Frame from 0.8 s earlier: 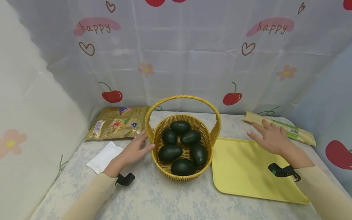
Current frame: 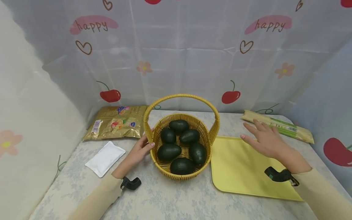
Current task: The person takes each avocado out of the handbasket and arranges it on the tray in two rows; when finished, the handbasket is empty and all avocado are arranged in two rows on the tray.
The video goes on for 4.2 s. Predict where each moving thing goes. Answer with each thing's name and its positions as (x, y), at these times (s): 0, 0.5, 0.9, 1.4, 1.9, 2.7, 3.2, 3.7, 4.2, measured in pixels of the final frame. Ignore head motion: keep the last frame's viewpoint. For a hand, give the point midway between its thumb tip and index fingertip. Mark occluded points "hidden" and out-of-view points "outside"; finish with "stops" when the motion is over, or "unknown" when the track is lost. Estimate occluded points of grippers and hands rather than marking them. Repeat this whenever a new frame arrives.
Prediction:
dark green avocado: (182, 166) (182, 166) (182, 166) (182, 166) (182, 166) (178, 165) (180, 164) (189, 156) (206, 154)
right hand: (244, 130) (234, 134) (219, 146) (192, 157) (183, 168) (175, 169) (176, 166) (186, 156) (202, 152)

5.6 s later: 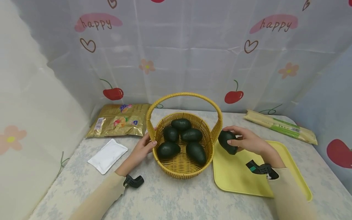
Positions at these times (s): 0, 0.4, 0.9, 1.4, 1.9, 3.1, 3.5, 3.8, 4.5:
dark green avocado: (228, 142) (226, 141) (223, 142) (220, 142) stops
right hand: (227, 136) (224, 135) (221, 135) (223, 134) (225, 133) (229, 135) (222, 142) (212, 145) (194, 145)

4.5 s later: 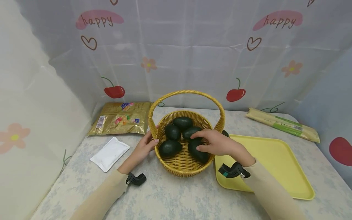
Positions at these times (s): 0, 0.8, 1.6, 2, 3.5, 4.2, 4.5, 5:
dark green avocado: (198, 151) (194, 155) (194, 156) (194, 155) (204, 147) (223, 150) (236, 148) (248, 142)
right hand: (196, 144) (190, 153) (189, 154) (189, 154) (201, 144) (221, 146) (234, 142) (248, 136)

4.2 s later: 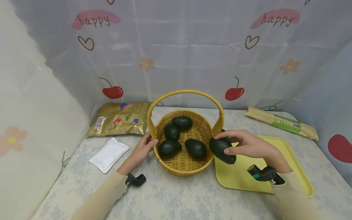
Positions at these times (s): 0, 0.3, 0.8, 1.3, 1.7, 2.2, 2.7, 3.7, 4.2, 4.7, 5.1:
dark green avocado: (222, 150) (235, 147) (247, 141) (251, 140) stops
right hand: (221, 146) (234, 142) (247, 135) (250, 134) (250, 136) (250, 135) (250, 134) (259, 129) (246, 133) (225, 143) (204, 143)

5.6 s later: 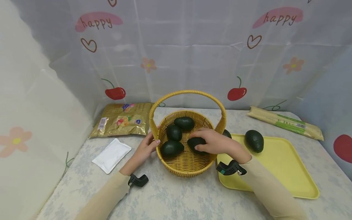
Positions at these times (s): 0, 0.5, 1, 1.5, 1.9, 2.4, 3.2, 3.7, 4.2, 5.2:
dark green avocado: (198, 145) (198, 148) (197, 152) (195, 152) (195, 152) (195, 152) (197, 149) (208, 147) (240, 151) (283, 141)
right hand: (193, 143) (192, 145) (191, 151) (192, 153) (192, 154) (192, 155) (194, 151) (207, 148) (241, 148) (279, 137)

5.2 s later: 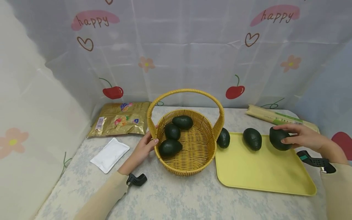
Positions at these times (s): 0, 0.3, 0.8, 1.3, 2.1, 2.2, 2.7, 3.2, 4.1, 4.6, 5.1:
dark green avocado: (281, 139) (283, 142) (284, 142) stops
right hand: (277, 135) (277, 139) (278, 139) (282, 137) (285, 137) (286, 136) (287, 129) (257, 135) (194, 149) (177, 154) (174, 156)

